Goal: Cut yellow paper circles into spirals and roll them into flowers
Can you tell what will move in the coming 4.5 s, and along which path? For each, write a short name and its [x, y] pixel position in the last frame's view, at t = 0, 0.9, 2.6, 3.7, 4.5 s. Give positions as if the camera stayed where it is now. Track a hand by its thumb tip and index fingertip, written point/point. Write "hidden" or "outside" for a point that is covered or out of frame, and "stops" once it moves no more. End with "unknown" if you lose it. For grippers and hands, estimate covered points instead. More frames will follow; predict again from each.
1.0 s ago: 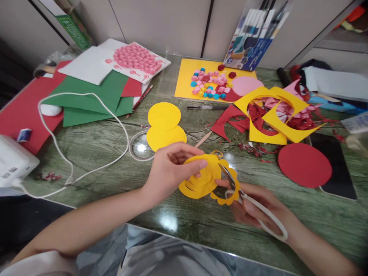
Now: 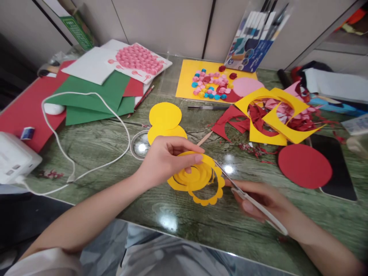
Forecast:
yellow paper spiral with scalloped edge: [197, 176] [190, 190] [181, 200] [206, 176] [209, 170]
white-handled scissors: [250, 199] [251, 210] hidden [242, 200] [250, 195]
left hand: [205, 158]/[204, 153] [204, 177]/[206, 174] [201, 198]/[204, 198] [210, 162]/[203, 158] [206, 158]/[204, 148]
right hand: [239, 201]/[219, 186] [240, 215]/[219, 207] unknown

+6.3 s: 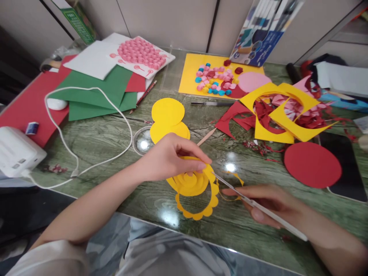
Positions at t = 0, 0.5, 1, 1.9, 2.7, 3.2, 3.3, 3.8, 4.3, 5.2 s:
yellow paper spiral with scalloped edge: [194, 184] [187, 193] [185, 197] [188, 192] [205, 170] [208, 168] [210, 170] [212, 173] [213, 176] [214, 176]
white-handled scissors: [257, 205] [256, 213] [256, 216] [255, 213] [259, 199] [263, 199] [261, 199] [256, 201] [250, 199] [252, 198]
left hand: [207, 168]/[213, 164] [203, 181]/[209, 179] [204, 185]/[209, 184] [207, 182]/[211, 179] [209, 152]/[210, 146] [207, 149]/[207, 144] [209, 152]/[208, 146] [212, 157]/[211, 151] [215, 161]/[208, 157] [215, 159]/[211, 151]
right hand: [245, 211]/[223, 193] [245, 217]/[224, 205] [243, 222]/[223, 207] [240, 217]/[222, 207] [252, 201]/[225, 178] [266, 206]/[228, 184] [261, 204]/[225, 183] [254, 205]/[220, 185] [244, 202]/[217, 184] [243, 200]/[220, 177]

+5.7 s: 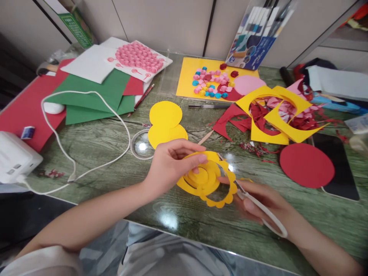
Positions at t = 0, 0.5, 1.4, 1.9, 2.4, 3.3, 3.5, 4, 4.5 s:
yellow paper spiral with scalloped edge: [205, 177] [207, 180] [192, 190] [182, 200] [179, 202] [181, 202] [190, 192] [209, 179] [211, 180]
white-handled scissors: [250, 199] [252, 201] [252, 208] [250, 217] [250, 219] [249, 221] [255, 212] [248, 203] [244, 202]
left hand: [208, 158]/[204, 152] [213, 164]/[210, 158] [205, 175]/[206, 171] [200, 191]/[206, 190] [198, 194]/[204, 196] [201, 195]/[205, 195] [206, 180]/[209, 177] [212, 162]/[204, 158] [213, 165]/[203, 162]
right hand: [242, 200]/[220, 181] [241, 200]/[220, 182] [243, 215]/[221, 197] [240, 225]/[219, 212] unknown

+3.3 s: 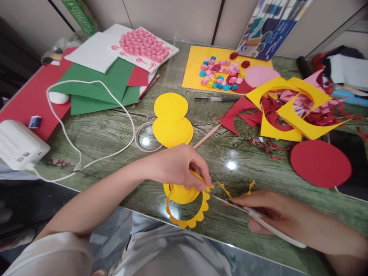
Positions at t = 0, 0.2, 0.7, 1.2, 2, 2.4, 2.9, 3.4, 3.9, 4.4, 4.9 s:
yellow paper spiral with scalloped edge: [186, 195] [196, 185] [217, 172] [218, 173] [220, 168] [220, 168] [216, 171] [216, 172] [216, 172] [215, 172] [207, 173]
white-handled scissors: [256, 217] [264, 209] [257, 199] [253, 198] [260, 194] [260, 194] [263, 196] [263, 196] [263, 197] [261, 196] [260, 199]
left hand: [207, 189]/[211, 189] [214, 174]/[216, 171] [221, 155]/[212, 151] [222, 159]/[211, 155] [221, 157]/[217, 147] [216, 151]/[215, 145] [217, 154]/[217, 148] [217, 155]/[217, 149] [216, 153]/[217, 147] [216, 155]/[216, 149] [215, 154]/[215, 149]
right hand: [244, 217]/[228, 208] [250, 213]/[226, 196] [254, 204]/[222, 183] [248, 202]/[221, 183] [252, 195]/[227, 176] [252, 196]/[227, 175] [251, 195]/[226, 177] [254, 197]/[228, 178] [252, 197]/[227, 178] [250, 197]/[227, 179] [248, 198]/[225, 181]

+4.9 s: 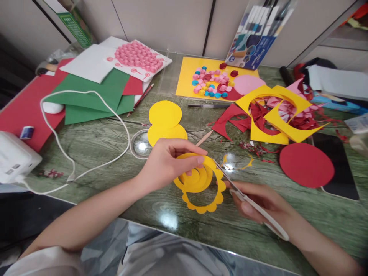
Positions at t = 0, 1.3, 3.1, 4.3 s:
yellow paper spiral with scalloped edge: [200, 179] [186, 192] [181, 198] [211, 182]
white-handled scissors: [251, 202] [249, 211] hidden [246, 204]
left hand: [206, 161]/[206, 156] [202, 178]/[205, 176] [201, 191]/[206, 191] [213, 166]/[203, 162]
right hand: [239, 203]/[218, 186] [235, 216]/[216, 203] unknown

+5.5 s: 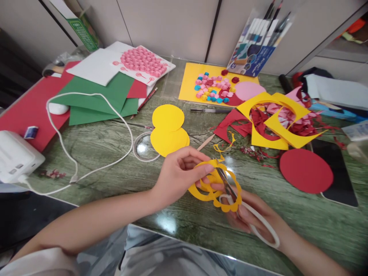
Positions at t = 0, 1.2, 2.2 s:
yellow paper spiral with scalloped edge: [213, 182] [208, 183] [204, 183]
white-handled scissors: [244, 205] [247, 206] [253, 205]

